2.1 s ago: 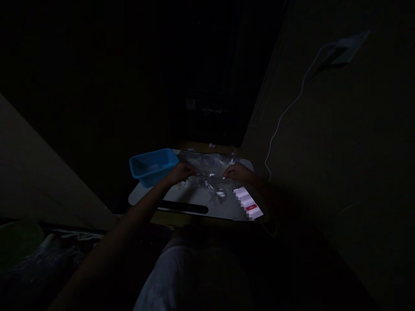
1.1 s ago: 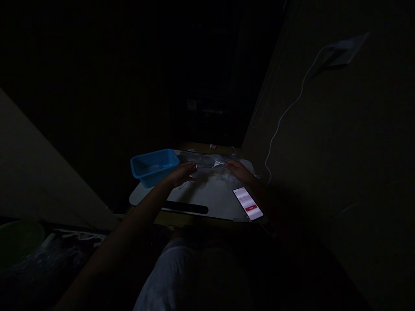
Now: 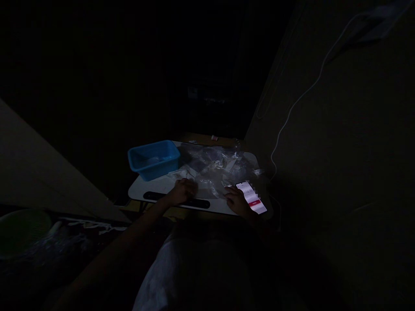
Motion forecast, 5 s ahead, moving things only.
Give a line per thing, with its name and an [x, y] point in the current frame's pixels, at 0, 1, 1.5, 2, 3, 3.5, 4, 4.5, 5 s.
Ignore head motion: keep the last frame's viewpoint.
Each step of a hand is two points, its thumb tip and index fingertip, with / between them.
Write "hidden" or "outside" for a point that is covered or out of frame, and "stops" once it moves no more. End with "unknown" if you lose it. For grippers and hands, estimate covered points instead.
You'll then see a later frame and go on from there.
clear disposable plastic glove: [211, 183] [216, 192] [211, 189] [207, 189] [207, 181] [206, 181] [205, 182] stops
right hand: [228, 200]/[222, 198] [225, 199]/[218, 194] [225, 193]/[219, 189] [224, 193]/[219, 187] [220, 188]/[217, 182] stops

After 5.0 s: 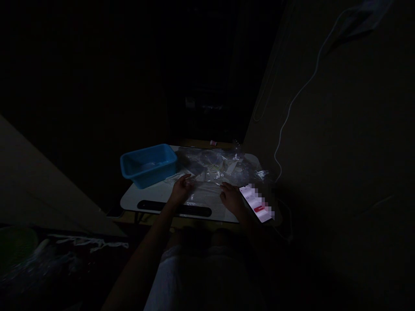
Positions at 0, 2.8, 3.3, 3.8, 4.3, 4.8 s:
clear disposable plastic glove: [207, 190] [211, 185] [208, 198] [207, 196] [217, 201] [217, 198]
left hand: [194, 183]/[192, 176] [198, 191]/[203, 182] [192, 199]/[192, 201] [197, 192]/[195, 196] [208, 204]/[210, 196] [206, 208]/[209, 196]
right hand: [222, 193]/[218, 187] [221, 195]/[219, 185] [222, 196]/[217, 189] [216, 209]/[211, 205] [228, 199]/[223, 192] [230, 190]/[228, 188]

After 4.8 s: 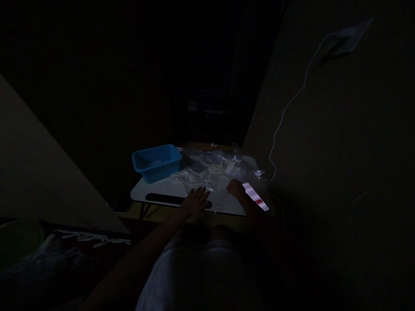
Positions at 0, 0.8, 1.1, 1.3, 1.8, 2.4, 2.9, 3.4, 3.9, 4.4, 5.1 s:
clear disposable plastic glove: [217, 194] [222, 194] [220, 194] [220, 196] [222, 196] [214, 194] [208, 194] [207, 194] [207, 195] [207, 196] [213, 195]
left hand: [207, 203]/[209, 193] [218, 203]/[217, 191] [213, 195]/[217, 185] [214, 196]/[219, 187] [216, 197]/[217, 192] [213, 196]/[216, 191] [198, 188]/[196, 181] [196, 186]/[197, 184] [196, 190]/[199, 188] [197, 189]/[198, 188] [212, 194]/[211, 189]
right hand: [230, 188]/[228, 186] [227, 183]/[226, 177] [220, 182]/[220, 179] [223, 181]/[221, 180] [231, 196]/[225, 194] [215, 193]/[212, 184] stops

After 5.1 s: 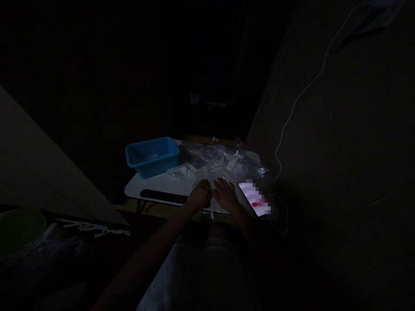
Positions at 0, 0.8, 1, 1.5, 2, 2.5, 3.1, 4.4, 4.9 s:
right hand: [214, 190]/[213, 181] [219, 191]/[217, 178] [225, 187]/[222, 175] [222, 173]/[220, 173] [221, 171]/[220, 172] [223, 176]/[218, 173] [224, 178]/[218, 175] [213, 176]/[206, 172] unknown

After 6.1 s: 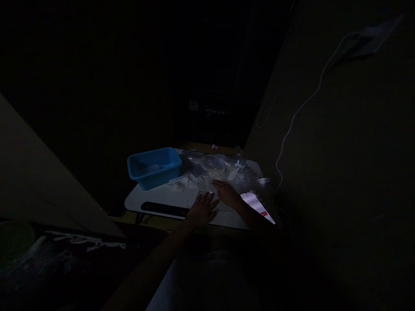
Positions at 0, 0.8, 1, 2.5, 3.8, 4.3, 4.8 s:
left hand: [216, 212]/[219, 201] [217, 208]/[219, 195] [214, 201]/[213, 187] [199, 194]/[202, 190] [195, 219]/[203, 209] [195, 213]/[202, 207] [198, 205]/[200, 207]
right hand: [219, 191]/[209, 184] [234, 214]/[225, 204] [234, 212]/[224, 202] [228, 215]/[222, 212] [236, 230]/[225, 211] [227, 219]/[223, 219] [227, 205]/[224, 206]

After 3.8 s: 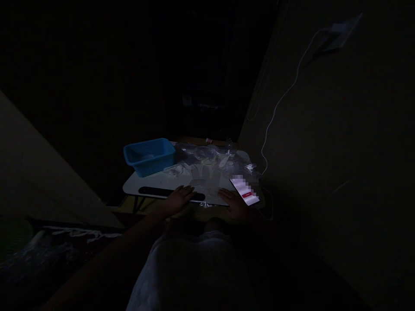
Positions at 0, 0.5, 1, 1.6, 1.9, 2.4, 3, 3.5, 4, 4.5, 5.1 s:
left hand: [189, 202]/[197, 194] [189, 196]/[195, 191] [191, 189]/[194, 191] [189, 184]/[188, 191] [189, 182]/[189, 188] [191, 188]/[192, 184] [192, 187]/[191, 185] stops
right hand: [226, 209]/[216, 194] [218, 200]/[214, 200] [218, 188]/[216, 190] [219, 181]/[217, 185] [220, 188]/[221, 182] [223, 187]/[223, 180] [225, 189]/[221, 185] [226, 190]/[222, 191] [222, 186]/[219, 181] [221, 192]/[222, 184] [222, 188]/[223, 187]

